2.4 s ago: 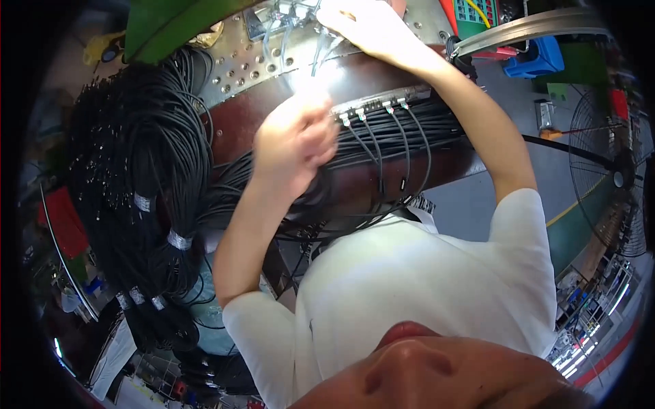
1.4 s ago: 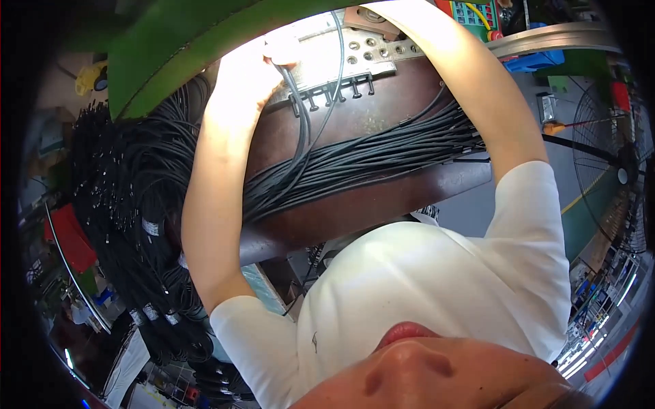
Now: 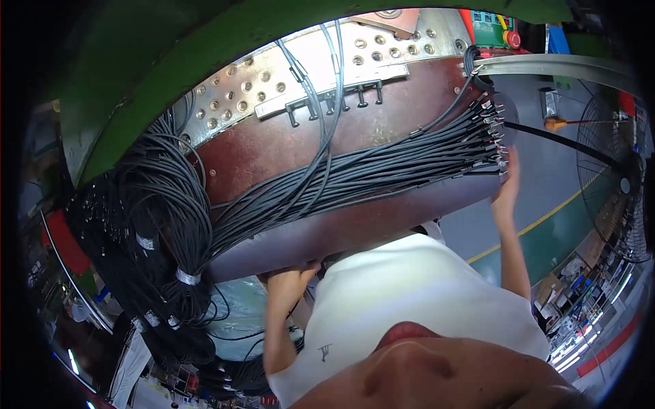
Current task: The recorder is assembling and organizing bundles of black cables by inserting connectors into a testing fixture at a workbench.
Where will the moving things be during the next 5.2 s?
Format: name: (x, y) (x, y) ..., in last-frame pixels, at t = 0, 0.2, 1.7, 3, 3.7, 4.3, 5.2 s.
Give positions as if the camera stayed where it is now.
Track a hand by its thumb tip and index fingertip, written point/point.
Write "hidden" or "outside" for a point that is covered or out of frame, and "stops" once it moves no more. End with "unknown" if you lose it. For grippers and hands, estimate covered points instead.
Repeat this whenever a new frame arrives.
slotted metal fixture bar: (333, 88) (333, 88) (333, 88) (333, 88) (333, 88) (333, 88) (373, 128)
bunch of four black cables: hidden hidden hidden (472, 165) (478, 175) (363, 193) (341, 213)
black comb-shaped plastic runner: (335, 101) (335, 101) (510, 106) hidden hidden hidden hidden
left hand: (306, 266)/(301, 253) (289, 258)/(282, 247) (243, 213)/(234, 189) (473, 186)/(457, 177) (488, 178)/(478, 187) (375, 193)/(387, 183) (331, 199)/(359, 193)
right hand: (501, 166)/(506, 151) (452, 188)/(452, 178) (522, 121)/(524, 111) (426, 206)/(425, 200) (457, 202)/(445, 191) (369, 186)/(343, 172) (370, 158)/(350, 151)

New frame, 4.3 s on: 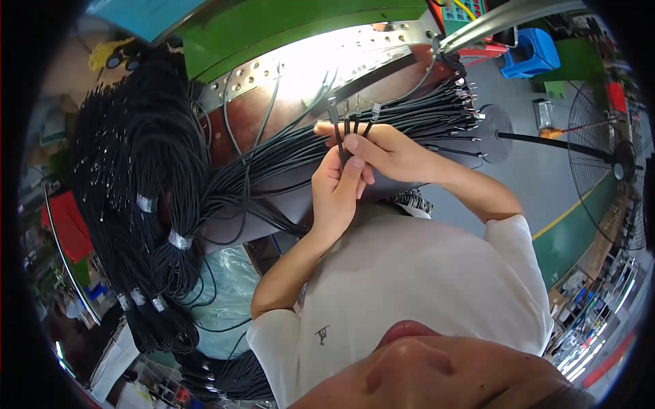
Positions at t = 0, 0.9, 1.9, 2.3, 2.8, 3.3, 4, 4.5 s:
slotted metal fixture bar: (358, 78) (352, 107) (351, 108) (353, 110) (354, 109) (354, 108) (364, 104) (365, 104)
bunch of four black cables: (346, 153) (329, 175) (348, 174) (350, 171) (358, 166) (358, 164) (376, 165) (378, 160)
left hand: (357, 153)/(369, 148) (318, 157)/(343, 156) (309, 147)/(338, 130) (325, 145)/(348, 152) (328, 154)/(334, 132) (328, 126)/(354, 132) (340, 141)/(345, 116) (336, 133)/(344, 110)
right hand: (349, 139)/(329, 138) (354, 129)/(335, 119) (357, 116)/(351, 106) (361, 118)/(349, 108) (385, 102)/(381, 93) (386, 101)/(385, 89) (394, 105)/(392, 96) (384, 77)/(373, 66)

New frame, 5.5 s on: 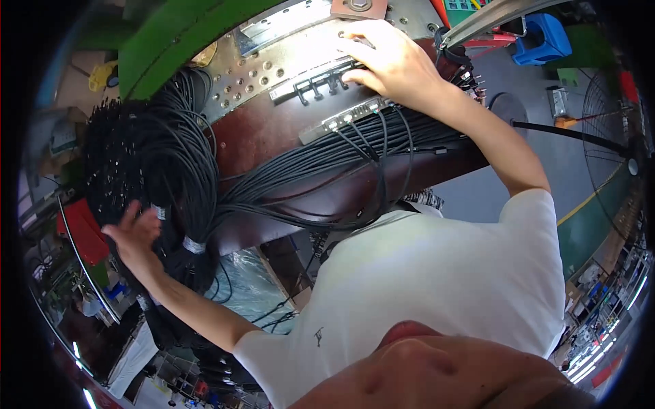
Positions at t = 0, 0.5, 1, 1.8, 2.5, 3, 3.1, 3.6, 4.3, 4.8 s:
slotted metal fixture bar: (353, 117) (279, 29) hidden hidden hidden hidden hidden hidden hidden hidden
bunch of four black cables: (387, 169) (324, 97) (314, 81) (322, 79) (296, 129) stops
bunch of four black cables: hidden hidden hidden hidden hidden hidden hidden hidden (246, 176) (414, 123)
black comb-shaped plastic runner: (325, 83) (333, 80) (333, 80) (333, 80) (333, 80) (333, 80) (333, 80) (332, 85) (504, 97) hidden
left hand: (114, 218)/(134, 204) (331, 104)/(357, 122) (246, 37)/(245, 33) (273, 29)/(255, 20) (288, 229)/(284, 223) (287, 218)/(282, 211) (286, 218)/(281, 211) (409, 202)/(401, 130) (247, 183)/(246, 175) (410, 126)/(398, 127)
right hand: (348, 73)/(340, 45) (315, 50)/(301, 35) (324, 25)/(314, 10) (344, 14)/outside (455, 174)/(455, 161) (455, 163)/(452, 155) (454, 163)/(453, 153) (355, 88)/(350, 56) (501, 107)/(511, 97) (413, 178)/(410, 162)

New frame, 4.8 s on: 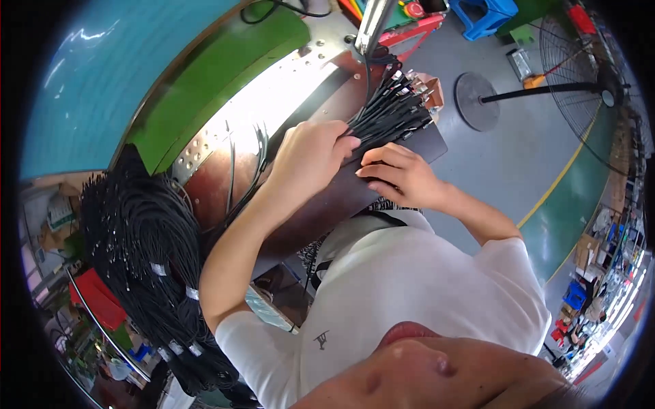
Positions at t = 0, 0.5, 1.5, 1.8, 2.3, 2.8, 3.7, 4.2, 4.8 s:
slotted metal fixture bar: (305, 102) (305, 102) (298, 130) (297, 153) (306, 144) (293, 148) (306, 146) (311, 137) (313, 141)
bunch of four black cables: (353, 136) (373, 147) (297, 199) (311, 199) (305, 204) (313, 198) (329, 199) (332, 188) (348, 187)
left hand: (349, 141)/(340, 145) (381, 154)/(393, 165) (287, 199)/(310, 192) (311, 200)/(331, 195) (290, 204)/(310, 199) (308, 194)/(331, 191) (309, 205)/(332, 219) (329, 188)/(345, 217) (274, 184)/(281, 180)
right hand: (372, 188)/(362, 174) (412, 141)/(374, 124) (319, 120)/(313, 106) (303, 140)/(295, 129) (298, 160)/(289, 159) (304, 158)/(289, 158) (333, 131)/(325, 126) (332, 131)/(325, 124) (337, 130)/(337, 122)

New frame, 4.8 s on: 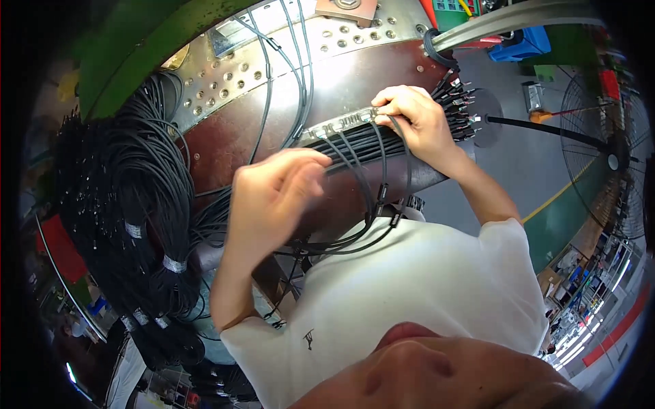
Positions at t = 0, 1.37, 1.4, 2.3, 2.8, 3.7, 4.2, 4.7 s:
slotted metal fixture bar: (353, 121) (351, 120) (351, 120) (334, 138) hidden hidden hidden hidden
slotted metal fixture bar: (266, 22) (286, 45) (287, 58) (300, 64) stops
bunch of four black cables: (294, 102) (190, 217) (176, 218) hidden hidden hidden hidden hidden
bunch of four black cables: (377, 179) (381, 178) (381, 178) (370, 188) (270, 111) (302, 88) (300, 88) (299, 109)
black comb-shaped plastic runner: hidden (291, 52) (289, 62) (307, 90) stops
left hand: (314, 161)/(317, 157) (119, 192)/(136, 218) (105, 199)/(123, 203) (359, 172)/(375, 176) (234, 12)/(250, 15) (246, 26)/(236, 14) (239, 32)/(220, 17) (269, 240)/(264, 236)
right hand: (381, 117)/(386, 109) (321, 47)/(316, 37) (318, 54)/(314, 39) (355, 129)/(340, 114) (306, 5)/outside (302, 5)/outside outside (440, 171)/(446, 152)

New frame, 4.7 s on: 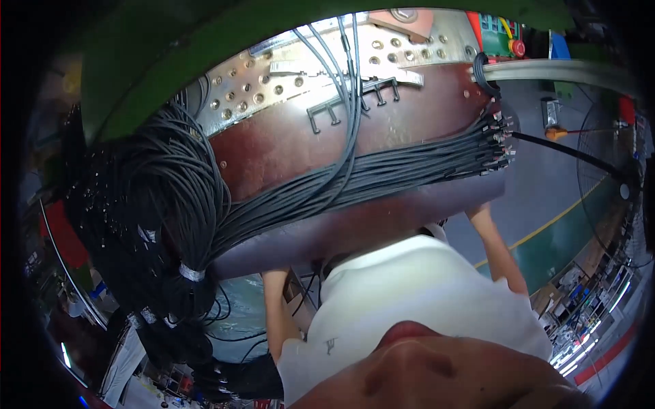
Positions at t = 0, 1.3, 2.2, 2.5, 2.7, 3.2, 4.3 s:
slotted metal fixture bar: (346, 73) (346, 73) (346, 73) (346, 73) (346, 73) (348, 87) (396, 154)
bunch of four black cables: hidden hidden (380, 172) (481, 168) (448, 167) (363, 194) (370, 205)
black comb-shaped plastic runner: (354, 103) (338, 101) hidden hidden hidden hidden hidden
left hand: (290, 243)/(285, 239) (425, 210)/(425, 152) (387, 182)/(370, 174) (492, 176)/(483, 187) (451, 180)/(452, 181) (366, 188)/(388, 184) (377, 209)/(400, 219)
right hand: (463, 189)/(471, 172) (385, 95)/(382, 82) (455, 191)/(454, 182) (482, 186)/(479, 171) (466, 149)/(440, 150) (387, 91)/(387, 78) (404, 151)/(404, 145)

